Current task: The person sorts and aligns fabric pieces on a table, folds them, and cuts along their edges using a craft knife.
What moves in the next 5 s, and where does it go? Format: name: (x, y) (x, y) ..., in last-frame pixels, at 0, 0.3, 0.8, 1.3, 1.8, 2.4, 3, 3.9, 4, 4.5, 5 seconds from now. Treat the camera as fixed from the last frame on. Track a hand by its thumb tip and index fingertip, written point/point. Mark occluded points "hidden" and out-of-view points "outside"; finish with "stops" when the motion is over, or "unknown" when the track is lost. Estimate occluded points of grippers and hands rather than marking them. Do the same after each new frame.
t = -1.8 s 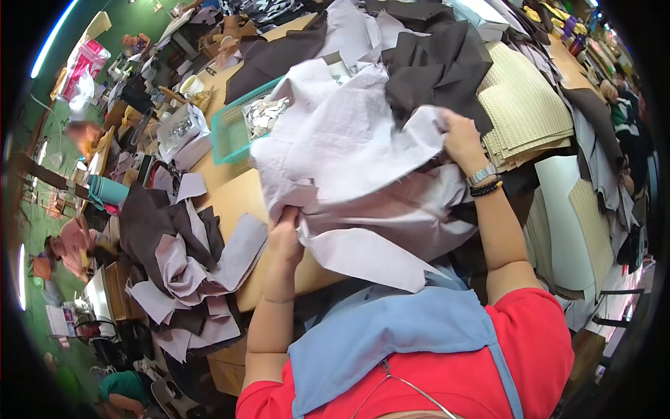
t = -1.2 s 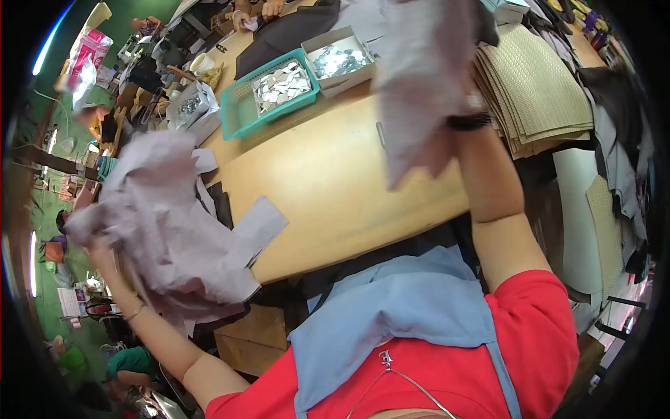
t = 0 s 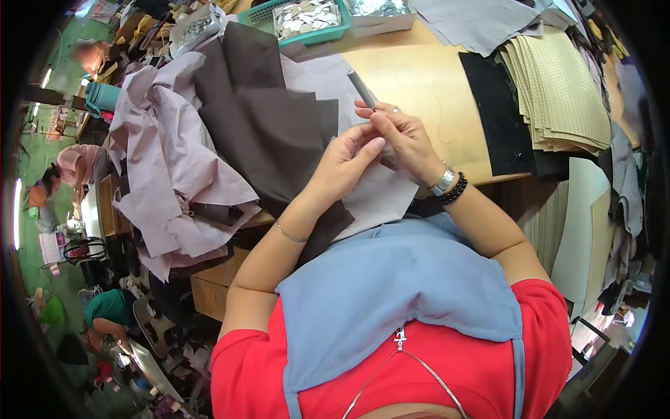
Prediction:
grey craft knife: (363, 91) (376, 110) (444, 90) (406, 127) (380, 160) (475, 95) (480, 93) (479, 93) (479, 93) (479, 95) (478, 88)
lilac and brown sewn fabric piece: (173, 162) (173, 162) (173, 162) (173, 162) (173, 162) (173, 162) (173, 162) (232, 102) (239, 97) (216, 118) (244, 91)
lilac and brown sewn fabric piece: (288, 136) (288, 136) (288, 136) (295, 141) (292, 138) (357, 116) stops
left hand: (381, 143)/(384, 127) (369, 144)/(378, 141) (355, 144)/(362, 146) (274, 114)/(272, 113) (227, 104)/(232, 98) (298, 111)/(274, 86) unknown
right hand: (372, 121)/(360, 116) (380, 118)/(360, 122) (435, 88)/(427, 86) (394, 126)/(403, 124) (362, 168)/(374, 158) (461, 85)/(470, 87) (464, 82)/(469, 86) (463, 85)/(471, 89) (463, 86)/(471, 89) (466, 82)/(471, 85) (418, 157)/(424, 91)

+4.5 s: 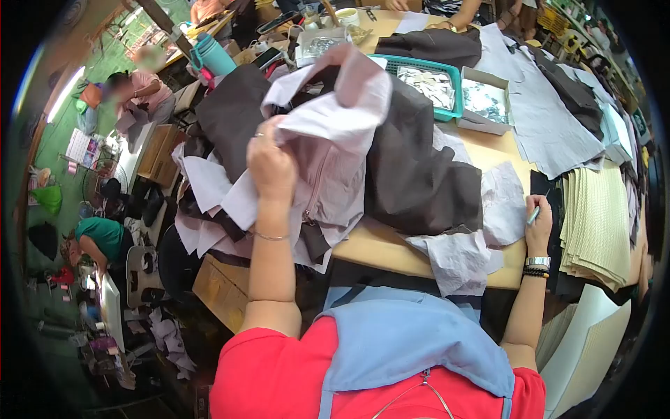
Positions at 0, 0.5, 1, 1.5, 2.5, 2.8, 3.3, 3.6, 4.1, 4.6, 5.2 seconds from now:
lilac and brown sewn fabric piece: (325, 141) (356, 130) (411, 150) (628, 208) (498, 207) (474, 209) (462, 197) (462, 185) (454, 190) (388, 181) (372, 164)
lilac and brown sewn fabric piece: (429, 189) (429, 189) (461, 208) (642, 211) (564, 156) (564, 156) (564, 156) (564, 156) (564, 156) (564, 156) (520, 191)
left hand: (284, 142)/(284, 119) (399, 191)/(380, 150) (450, 254)/(446, 234) (439, 210)/(445, 192) (425, 165)/(427, 153) (377, 145)/(397, 141) (340, 124)/(342, 122) (339, 111)/(330, 101) (463, 265)/(464, 170) (400, 201)/(395, 170) (410, 223)/(393, 175)
right hand: (528, 199)/(531, 202) (476, 251)/(499, 199) (447, 225)/(454, 193) (610, 232)/(614, 220) (530, 226)/(520, 216) (532, 215)/(522, 204) (550, 203)/(543, 192) (555, 190)/(550, 181) (489, 217)/(493, 194) (508, 219)/(514, 206) (450, 198)/(451, 182)

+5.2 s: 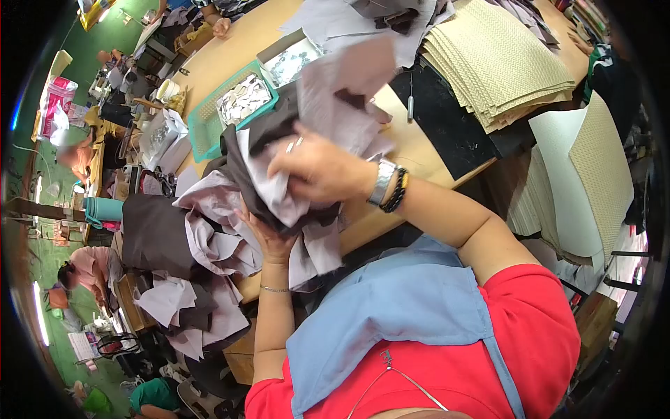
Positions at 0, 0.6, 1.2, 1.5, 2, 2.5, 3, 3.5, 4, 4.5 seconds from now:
lilac and brown sewn fabric piece: (236, 204) (234, 204) (228, 197) (230, 203) (223, 180) (212, 169) (352, 87) outside (173, 118) (173, 118)
lilac and brown sewn fabric piece: (309, 136) (304, 153) (311, 185) (288, 193) (276, 199) (270, 197) (363, 200) (534, 3) (545, 44) (510, 29)
brown fabric piece with lilac lining: (165, 233) (165, 233) (165, 233) (165, 233) (165, 233) (165, 233) (165, 233) (165, 233) (165, 233) (159, 263)
left hand: (304, 218)/(250, 201) (307, 215)/(282, 195) (295, 212)/(289, 203) (275, 212)/(264, 203) (255, 222)/(242, 212) (249, 229)/(235, 216) (309, 198)/(308, 171) (316, 203)/(318, 187) (300, 228)/(297, 205) (178, 248)/(147, 258)
right hand: (291, 184)/(276, 175) (343, 144)/(345, 110) (311, 274)/(285, 254) (340, 161)/(330, 145) (377, 92)/(375, 97) (388, 96)/(378, 89) (367, 191)/(358, 120) (552, 8)/(567, 4) (531, 33)/(547, 16) (573, 63)/(585, 62)

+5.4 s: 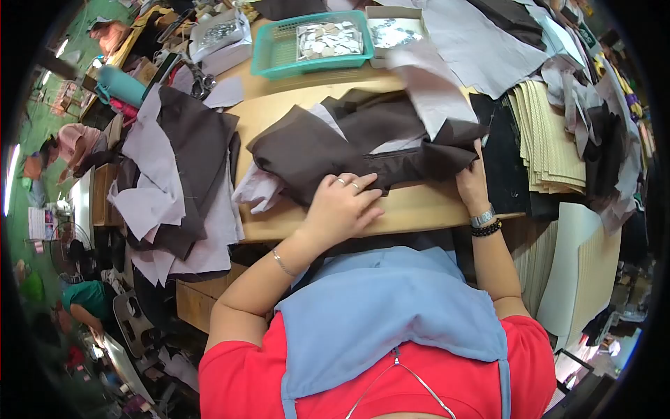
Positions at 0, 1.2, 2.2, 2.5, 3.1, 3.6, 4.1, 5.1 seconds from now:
brown fabric piece with lilac lining: (356, 141) (354, 128) (318, 130) (361, 128) (372, 135) (366, 138) (367, 139) (372, 131)
left hand: (377, 209)/(377, 193) (319, 169)/(322, 152) (394, 162)/(387, 137) (402, 165)/(391, 159) (388, 175)/(383, 174) (397, 184)/(387, 182) (393, 179)/(386, 175) (393, 140)/(390, 143)
right hand: (452, 160)/(467, 131) (446, 167)/(444, 162) (418, 152)/(423, 150) (402, 185)/(406, 178) (400, 188)/(406, 175) (401, 195)/(403, 186) (422, 167)/(417, 163) (441, 132)/(438, 123)

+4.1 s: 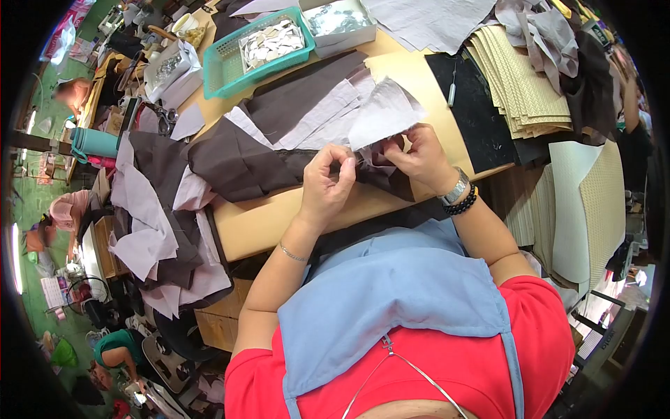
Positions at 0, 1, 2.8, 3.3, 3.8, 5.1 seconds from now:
brown fabric piece with lilac lining: (293, 136) (293, 127) hidden hidden hidden (287, 161)
left hand: (357, 163)/(351, 161) (341, 125)/(339, 129) unknown
right hand: (384, 143)/(378, 140) (393, 103)/(387, 94) unknown

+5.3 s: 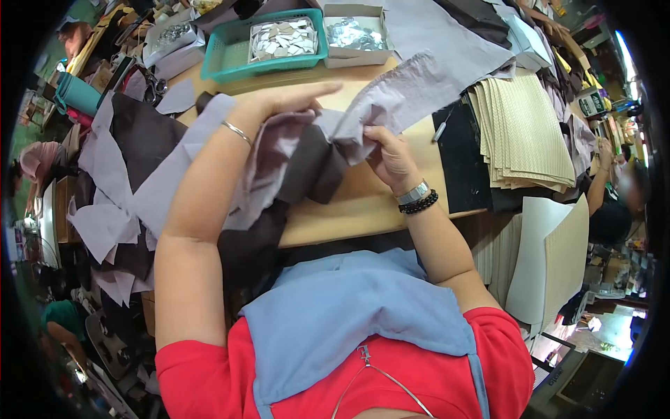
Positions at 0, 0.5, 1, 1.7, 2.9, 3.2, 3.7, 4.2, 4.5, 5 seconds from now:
grey craft knife: (441, 129) (441, 129) (441, 129) (441, 129) (450, 117) (412, 125) (406, 142) (411, 138) (381, 145) (362, 158)
brown fabric piece with lilac lining: (288, 162) (293, 176) (302, 176) (287, 168) (267, 178) (268, 181) (262, 186) (256, 187) stops
left hand: (340, 91)/(318, 124) (332, 110)/(351, 108) (337, 122)/(338, 112) (346, 173)/(336, 132) (326, 179)/(330, 173) (329, 182)/(333, 175) (320, 198)/(318, 139) (337, 178)/(322, 149) (334, 184)/(322, 155) (325, 184)/(308, 167)
right hand: (365, 126)/(359, 111) (383, 137)/(379, 123) (399, 146)/(406, 130) (387, 147)/(392, 148) (456, 122)/(455, 119) (405, 129)/(403, 125) (393, 131)/(379, 138) (400, 124)/(382, 129) (363, 143)/(355, 136) (344, 164)/(340, 160)

